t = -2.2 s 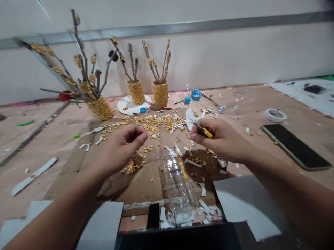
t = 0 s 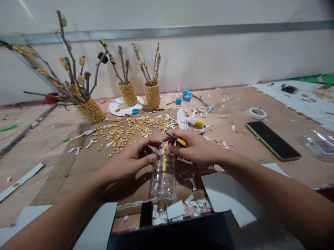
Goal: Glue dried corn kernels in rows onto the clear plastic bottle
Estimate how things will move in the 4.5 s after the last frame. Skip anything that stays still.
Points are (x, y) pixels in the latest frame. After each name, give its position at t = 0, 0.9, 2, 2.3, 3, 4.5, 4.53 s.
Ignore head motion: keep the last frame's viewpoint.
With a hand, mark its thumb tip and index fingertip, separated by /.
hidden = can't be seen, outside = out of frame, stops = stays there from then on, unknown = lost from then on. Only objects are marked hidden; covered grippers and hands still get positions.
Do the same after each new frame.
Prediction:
clear plastic bottle: (163, 174) (150, 140) (147, 138) stops
yellow utility knife: (179, 140) (186, 135) (180, 161) (180, 162) (179, 182) (175, 164) (175, 164)
left hand: (157, 157)/(163, 146) (139, 136)/(148, 130) (154, 169)/(155, 170) (154, 169)/(155, 175) (168, 164)/(165, 164) (166, 170)/(162, 167) (166, 170)/(162, 167)
right hand: (168, 149)/(163, 145) (185, 141)/(177, 139) (185, 162)/(172, 164) (181, 163)/(172, 163) (171, 167)/(163, 164) (162, 183)/(174, 165) (162, 184)/(174, 165)

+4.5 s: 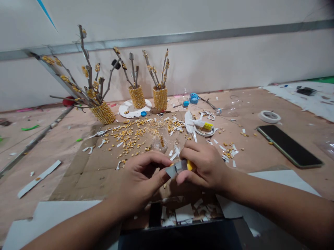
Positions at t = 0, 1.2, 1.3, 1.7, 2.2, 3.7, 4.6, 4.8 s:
clear plastic bottle: (158, 138) (158, 138) (158, 138) (158, 138) (158, 138) (161, 158) stops
yellow utility knife: (185, 165) (186, 168) (187, 162) (209, 188) (199, 164) (199, 178) (196, 178) (195, 177)
dried corn kernel: (172, 165) (171, 169) (172, 177) (176, 171) hidden (177, 164) (176, 162) (176, 162)
left hand: (177, 170)/(173, 167) (174, 174)/(171, 172) (176, 182)/(173, 181) (180, 173)/(177, 176) (152, 149)/(147, 134) (165, 160)/(162, 139) stops
right hand: (174, 183)/(184, 166) (177, 189)/(185, 169) (178, 176)/(187, 163) (182, 178)/(179, 173) (179, 157)/(181, 159) (179, 167)/(178, 168) (180, 166)/(179, 168) (181, 165)/(180, 168)

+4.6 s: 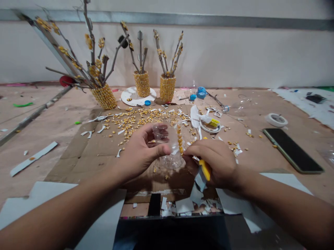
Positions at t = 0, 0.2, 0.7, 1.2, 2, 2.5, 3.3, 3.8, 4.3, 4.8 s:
clear plastic bottle: (168, 147) (168, 148) (166, 144) (159, 135) stops
yellow utility knife: (203, 172) (202, 171) (210, 155) (204, 125) (200, 129) (203, 129) (200, 130) (201, 130) (202, 129) (205, 195)
dried corn kernel: (182, 154) (182, 154) (178, 148) hidden hidden hidden hidden hidden hidden hidden
left hand: (177, 149)/(168, 128) (176, 149)/(167, 129) (174, 140)/(166, 129) (166, 132)/(158, 118) (165, 158)/(153, 115) (164, 147)/(160, 133) (131, 154)/(133, 155) (132, 155)/(137, 156) (135, 154)/(134, 159) (163, 174)/(163, 177)
right hand: (186, 159)/(185, 160) (187, 158)/(186, 161) (191, 147)/(192, 150) (197, 126)/(197, 129) (195, 131)/(194, 135) (194, 130)/(196, 135) (191, 131)/(195, 136) (193, 130)/(196, 136) (192, 130)/(195, 135) (182, 174)/(176, 174)

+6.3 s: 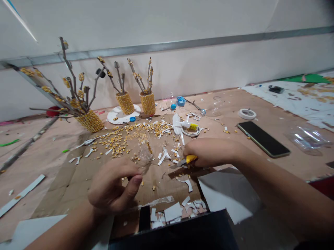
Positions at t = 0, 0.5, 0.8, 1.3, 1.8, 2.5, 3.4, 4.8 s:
yellow utility knife: (189, 159) (194, 150) (193, 153) (180, 158) (179, 159) (179, 180) (169, 169) (186, 172)
dried corn kernel: hidden hidden hidden (170, 176) (165, 172) (160, 170) (155, 170) (160, 170)
left hand: (138, 175)/(142, 177) (140, 175)/(144, 179) (143, 176)/(147, 180) (169, 180)/(167, 178) (162, 172)/(164, 173) (166, 169)/(161, 171) (158, 170)/(155, 174) (162, 170)/(160, 174)
right hand: (199, 165)/(196, 167) (203, 156)/(201, 157) (203, 158)/(201, 159) (173, 185)/(173, 175) (163, 180)/(167, 174) (166, 172)/(163, 174) (159, 190)/(172, 169) (167, 172)/(163, 170)

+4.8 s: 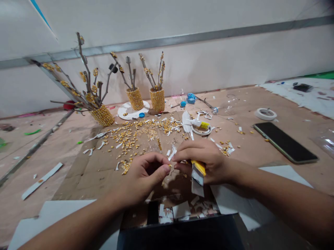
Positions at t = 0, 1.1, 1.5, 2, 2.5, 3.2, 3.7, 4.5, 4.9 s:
clear plastic bottle: (154, 142) (154, 154) (157, 155) (158, 156) (159, 156) (159, 157) (154, 147) stops
yellow utility knife: (198, 170) (186, 152) (188, 156) (187, 158) (189, 156) (189, 155) (205, 123) (188, 128) (185, 130)
left hand: (173, 166)/(169, 169) (152, 144)/(153, 135) (159, 148)/(157, 137) (161, 149)/(157, 137) (162, 150)/(158, 138) (163, 150)/(157, 139) (160, 148)/(153, 130) (138, 136)/(126, 120) (129, 143)/(121, 135)
right hand: (178, 168)/(174, 166) (172, 159)/(176, 161) (170, 165)/(176, 167) (171, 164)/(175, 167) (171, 163)/(177, 167) (173, 160)/(179, 166) (196, 132)/(201, 132) (186, 132)/(185, 134) (184, 132)/(185, 133)

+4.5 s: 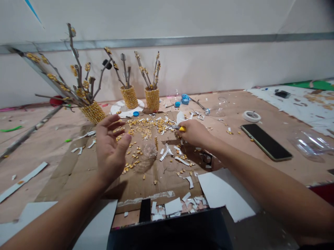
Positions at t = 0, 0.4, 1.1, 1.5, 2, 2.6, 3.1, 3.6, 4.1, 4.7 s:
yellow utility knife: (181, 128) (179, 130) (178, 126) (165, 124) (184, 127) (221, 162) (216, 159) (214, 145) (180, 154) (189, 158)
left hand: (131, 134)/(120, 118) (122, 141)/(114, 132) (121, 129)/(123, 128) (121, 131)/(124, 129) (115, 128)/(118, 126) (117, 130)/(120, 127) (117, 129)/(120, 127) (128, 161)/(128, 158) (162, 172)/(160, 174) (164, 171)/(167, 171)
right hand: (179, 132)/(178, 133) (177, 132)/(178, 133) (174, 129)/(174, 131) (164, 131)/(165, 129) (182, 129)/(181, 127) (222, 164)/(213, 160) (218, 162)/(215, 163) (190, 158)/(195, 160) (158, 172)/(161, 172) (163, 171)/(165, 171)

